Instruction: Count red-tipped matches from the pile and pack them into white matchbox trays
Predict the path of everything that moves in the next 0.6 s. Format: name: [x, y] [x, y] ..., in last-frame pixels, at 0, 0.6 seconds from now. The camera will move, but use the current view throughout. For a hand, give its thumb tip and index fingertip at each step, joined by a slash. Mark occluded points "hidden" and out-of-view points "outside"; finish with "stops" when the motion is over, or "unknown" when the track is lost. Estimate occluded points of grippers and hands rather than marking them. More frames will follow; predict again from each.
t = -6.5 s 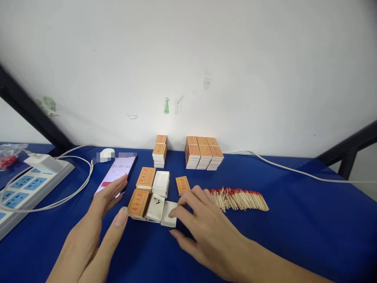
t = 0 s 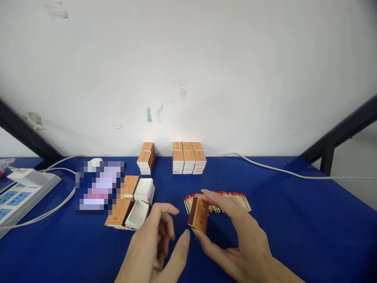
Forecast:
orange matchbox sleeve: [199, 214] [188, 236]
left hand: [185, 237]/[180, 220] [193, 228]/[203, 227]
right hand: [204, 222]/[207, 195] [202, 239]/[191, 207]

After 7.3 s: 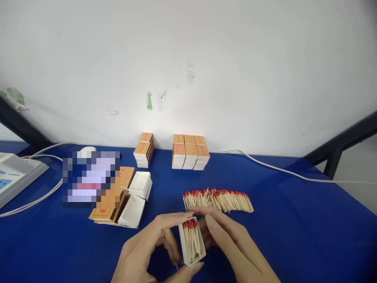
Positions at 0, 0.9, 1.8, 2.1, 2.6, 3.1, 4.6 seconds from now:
white matchbox tray: [192, 241] [177, 205] [192, 202] [191, 203] [192, 212] [184, 207] [97, 188]
bunch of red-tipped matches: [192, 240] [179, 205] [199, 202] stops
left hand: [192, 257]/[189, 217] [181, 212]/[176, 193] [188, 208]/[199, 190] [187, 210]/[201, 189] [185, 220]/[194, 204] [175, 220]/[178, 183] [100, 185]/[96, 179]
right hand: [206, 220]/[192, 211] [225, 197]/[211, 193] [225, 197]/[211, 194] [223, 197]/[209, 195] [220, 199]/[209, 200] [215, 214]/[201, 210] [174, 243]/[172, 213]

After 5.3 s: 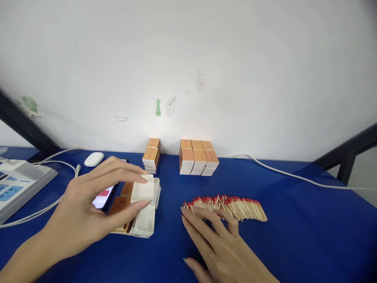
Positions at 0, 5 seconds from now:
white matchbox tray: [143, 189] [181, 272]
left hand: [139, 191]/[147, 184] outside/[184, 236]
right hand: [181, 254]/[182, 219] [223, 234]/[207, 231]

